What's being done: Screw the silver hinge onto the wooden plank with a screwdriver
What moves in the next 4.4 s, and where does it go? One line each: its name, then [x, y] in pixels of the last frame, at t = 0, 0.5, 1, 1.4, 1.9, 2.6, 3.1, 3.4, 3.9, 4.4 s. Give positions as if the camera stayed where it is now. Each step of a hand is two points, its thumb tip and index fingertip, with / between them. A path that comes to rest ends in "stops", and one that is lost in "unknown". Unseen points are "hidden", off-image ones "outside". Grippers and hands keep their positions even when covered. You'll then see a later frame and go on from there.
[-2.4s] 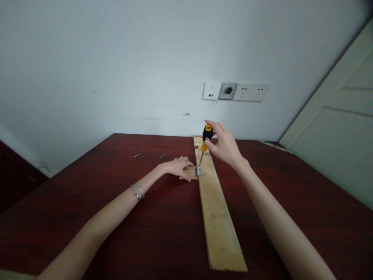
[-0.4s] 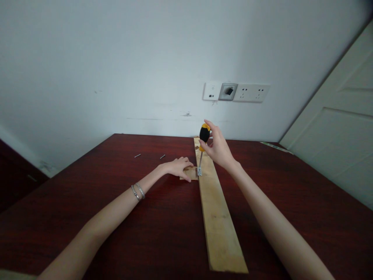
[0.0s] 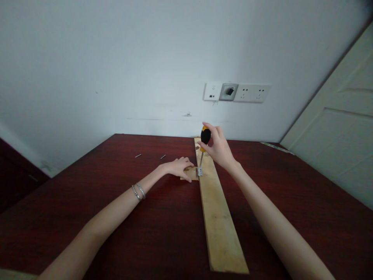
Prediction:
right hand: [201, 143]/[203, 124] [200, 143]/[205, 122] [203, 141]/[204, 123] [203, 141]/[206, 122] [201, 141]/[209, 119] [205, 139]/[205, 120] [203, 139]/[205, 122] stops

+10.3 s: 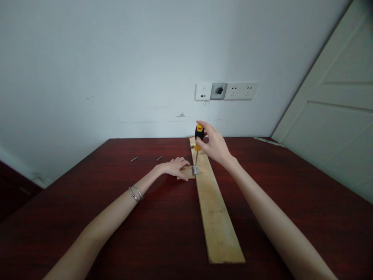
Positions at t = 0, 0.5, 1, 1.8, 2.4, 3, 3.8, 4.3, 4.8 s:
yellow and black screwdriver: [199, 139] [199, 139] [198, 139] [201, 139] [200, 137] [212, 129] [221, 125] [221, 125] [212, 133]
left hand: [188, 181]/[190, 167] [188, 181]/[190, 167] [189, 181]/[190, 167] [188, 181]/[190, 167] [187, 183]/[190, 167] [196, 168]/[196, 168] stops
right hand: [199, 139]/[196, 122] [199, 137]/[198, 121] [197, 138]/[195, 123] [199, 138]/[197, 123] [197, 136]/[199, 120] [210, 125]/[217, 108] [220, 120]/[227, 104] [220, 121]/[227, 104] [210, 128]/[214, 114]

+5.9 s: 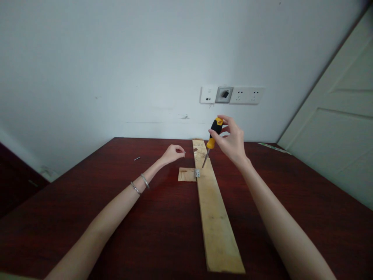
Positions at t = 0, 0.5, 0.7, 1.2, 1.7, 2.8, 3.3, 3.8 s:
yellow and black screwdriver: [214, 135] [216, 134] [216, 134] [215, 135] [213, 135] [212, 144] [211, 145] [209, 146]
small silver screw: [185, 155] [145, 155] [141, 158] stops
left hand: [183, 154]/[184, 154] [146, 153]/[144, 152] [143, 156]/[141, 155] [143, 158]/[142, 157] [178, 161]/[179, 156] [196, 181]/[198, 165] stops
right hand: [212, 132]/[217, 117] [213, 131]/[219, 116] [213, 131]/[219, 116] [212, 131]/[218, 116] [211, 131]/[217, 115] [211, 143]/[217, 127] [210, 143]/[215, 128] [208, 145]/[213, 130]

